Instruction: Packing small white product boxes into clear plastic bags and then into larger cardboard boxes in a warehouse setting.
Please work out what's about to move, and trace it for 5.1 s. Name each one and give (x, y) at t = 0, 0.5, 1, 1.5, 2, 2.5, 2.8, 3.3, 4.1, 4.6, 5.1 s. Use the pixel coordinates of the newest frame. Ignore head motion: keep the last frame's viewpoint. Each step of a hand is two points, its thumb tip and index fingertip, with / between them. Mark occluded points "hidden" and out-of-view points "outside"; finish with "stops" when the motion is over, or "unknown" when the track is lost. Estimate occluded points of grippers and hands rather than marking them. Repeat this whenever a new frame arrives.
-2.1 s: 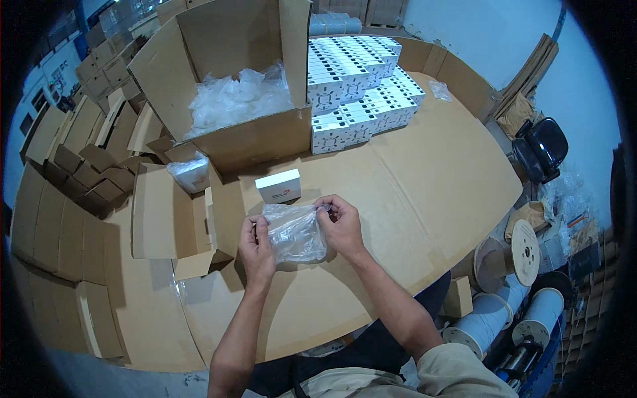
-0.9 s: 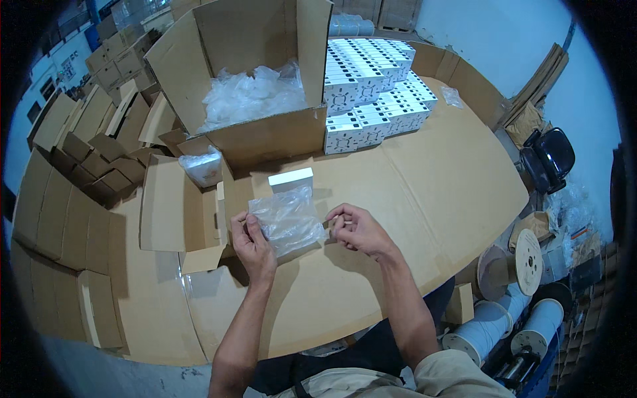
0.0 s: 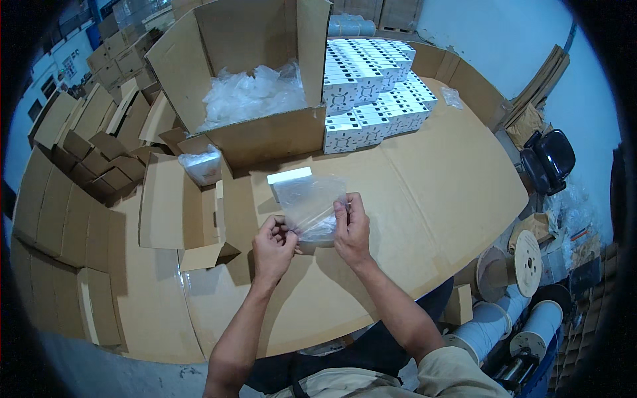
clear plastic bag: (312, 209) (307, 215) (298, 221) (304, 222) (299, 233) (309, 228) (308, 229) (308, 229) (304, 229) (304, 229) (304, 223)
left hand: (295, 233)/(291, 224) (283, 216)/(281, 212) (265, 214)/(272, 217) (274, 217)/(280, 219) (263, 213)/(268, 216) (307, 232)/(299, 224) (309, 232)/(299, 222) (310, 232)/(300, 221) (309, 232)/(296, 219) (318, 245)/(303, 223) (314, 243)/(301, 219)
right hand: (337, 201)/(337, 204) (330, 206)/(334, 213) (340, 201)/(334, 206) (353, 192)/(343, 197) (328, 204)/(327, 216) (336, 195)/(330, 201) (332, 193)/(331, 180) (317, 206)/(315, 199) (310, 221)/(308, 208) (292, 208)/(298, 209) (304, 198)/(308, 199)

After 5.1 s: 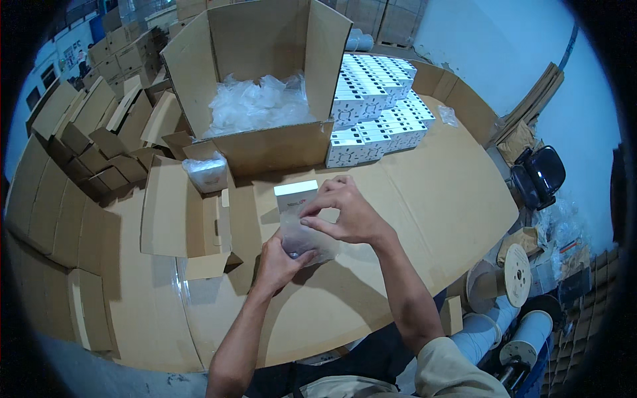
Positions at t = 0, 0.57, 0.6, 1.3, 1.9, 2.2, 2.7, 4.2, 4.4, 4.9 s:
clear plastic bag: (308, 235) (304, 228) (304, 229) (303, 234) (303, 239) (303, 240) (297, 237) (295, 214) (294, 216) (297, 222)
small white product box with logo: (297, 196) (295, 194) (295, 194) (317, 168) (309, 198) (305, 209) (294, 214) (297, 219) (295, 220) (298, 225)
left hand: (316, 255)/(302, 230) (309, 251)/(294, 232) (308, 251)/(293, 232) (308, 253)/(295, 234) (306, 254)/(292, 233) (307, 253)/(292, 230) (283, 223)/(285, 222) (280, 213)/(277, 197) (292, 220)/(282, 202) (287, 216)/(285, 213)
right hand: (311, 211)/(314, 211) (319, 200)/(316, 177) (317, 201)/(314, 178) (334, 182)/(343, 168) (334, 190)/(337, 182) (327, 197)/(329, 188) (318, 200)/(317, 194) (310, 208)/(302, 190) (307, 221)/(300, 205) (310, 215)/(311, 213)

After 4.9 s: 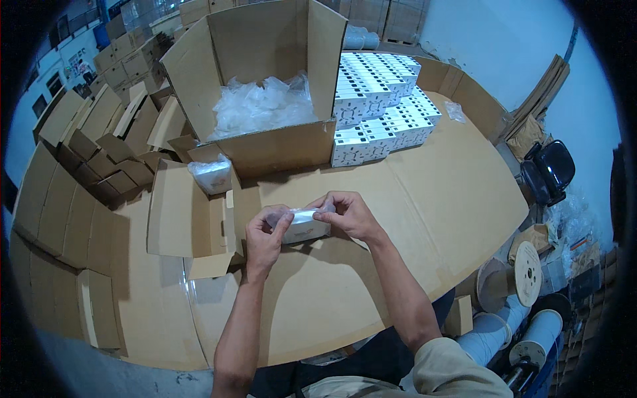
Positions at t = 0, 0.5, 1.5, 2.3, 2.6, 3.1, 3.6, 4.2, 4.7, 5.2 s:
clear plastic bag: (302, 222) (302, 221) (313, 223) (301, 223) (302, 211) (213, 162) (211, 170) (214, 181) stops
small white product box with logo: (304, 225) (305, 223) (313, 223) (302, 224) (304, 211) (217, 161) (213, 170) (216, 184) stops
left hand: (292, 216)/(290, 213) (290, 211)/(284, 214) (302, 225)/(303, 210) (305, 225)/(297, 213) (309, 249)/(279, 221) (301, 321)/(275, 292) (298, 315)/(277, 289) (298, 316)/(277, 290) (303, 288)/(285, 259) (308, 210)/(299, 189)
right hand: (315, 215)/(315, 213) (327, 217)/(318, 196) (320, 222)/(312, 207) (317, 222)/(310, 209) (322, 209)/(317, 198) (248, 162)/(244, 148) (230, 162)/(226, 153) (232, 178)/(232, 176) (237, 189)/(233, 164) (382, 181)/(379, 173)

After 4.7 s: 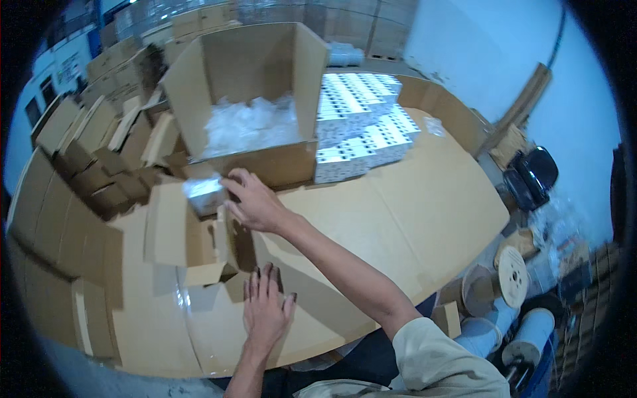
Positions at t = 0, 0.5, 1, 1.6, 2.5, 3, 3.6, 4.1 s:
small white product box with logo: hidden hidden (409, 141) (411, 150) (343, 199) (285, 214) stops
left hand: (292, 297)/(274, 270) (295, 225)/(287, 204) (288, 229)/(284, 207) (285, 231)/(283, 209) (291, 236)/(279, 213) (264, 215)/(265, 215) (273, 226)/(264, 211) (276, 230)/(263, 210)
right hand: (229, 204)/(226, 181) (364, 196)/(361, 189) (415, 150)/(416, 133) (417, 153)/(418, 139) (347, 203)/(351, 191) (298, 226)/(298, 212) (305, 218)/(306, 199) (309, 222)/(304, 202)

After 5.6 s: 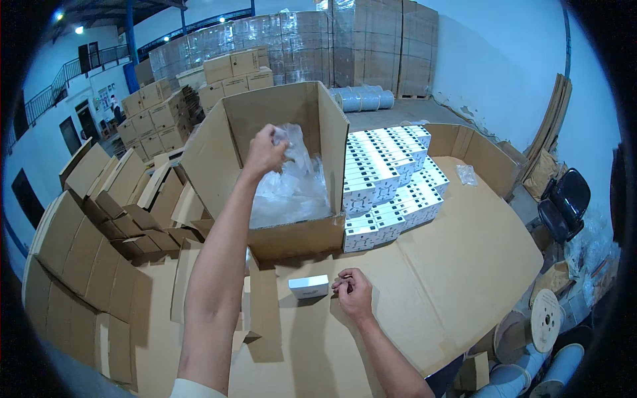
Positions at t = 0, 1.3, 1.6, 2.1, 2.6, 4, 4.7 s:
clear plastic bag: (290, 145) (321, 326) (321, 325) (325, 314) (326, 300) (317, 319) (315, 319)
left hand: (287, 145)/(281, 140) (317, 327)/(310, 308) (311, 322)/(305, 302) (309, 323)/(306, 307) (302, 318)/(300, 302) (295, 304)/(297, 301) (283, 304)/(284, 301)
right hand: (345, 282)/(341, 277) (324, 329)/(321, 312) (335, 315)/(337, 315) (340, 300)/(342, 307) (364, 297)/(364, 291) (339, 334)/(342, 328) (327, 305)/(326, 302)

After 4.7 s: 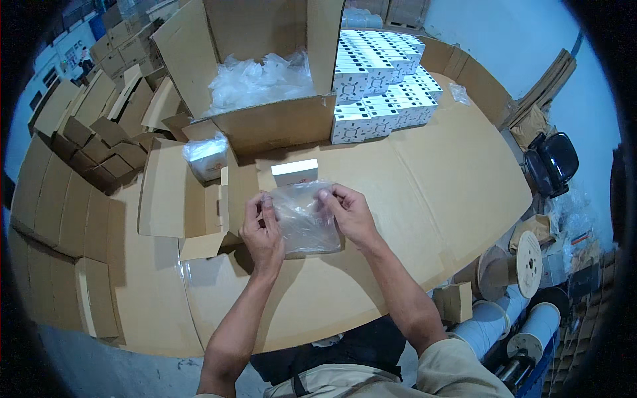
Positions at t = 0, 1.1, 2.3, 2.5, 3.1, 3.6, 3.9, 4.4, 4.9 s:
small white product box with logo: (295, 174) (295, 174) (295, 174) (295, 174) (295, 174) (296, 176) (298, 174) (322, 141) (313, 167)
clear plastic bag: (304, 218) (319, 209) (305, 221) (307, 225) (305, 207) (300, 205) (300, 206) (302, 208) (303, 212)
left hand: (266, 200)/(267, 198) (298, 213)/(285, 211) (305, 218)/(298, 205) (310, 222)/(300, 207) (313, 228)/(295, 211) (307, 226)/(289, 210) stops
right hand: (316, 200)/(315, 198) (357, 180)/(354, 182) (311, 209)/(313, 200) (307, 205)/(310, 200) (305, 164)/(304, 165) (318, 180)/(311, 160) (314, 177)/(311, 159) (343, 154)/(352, 143) (339, 162)/(345, 154)

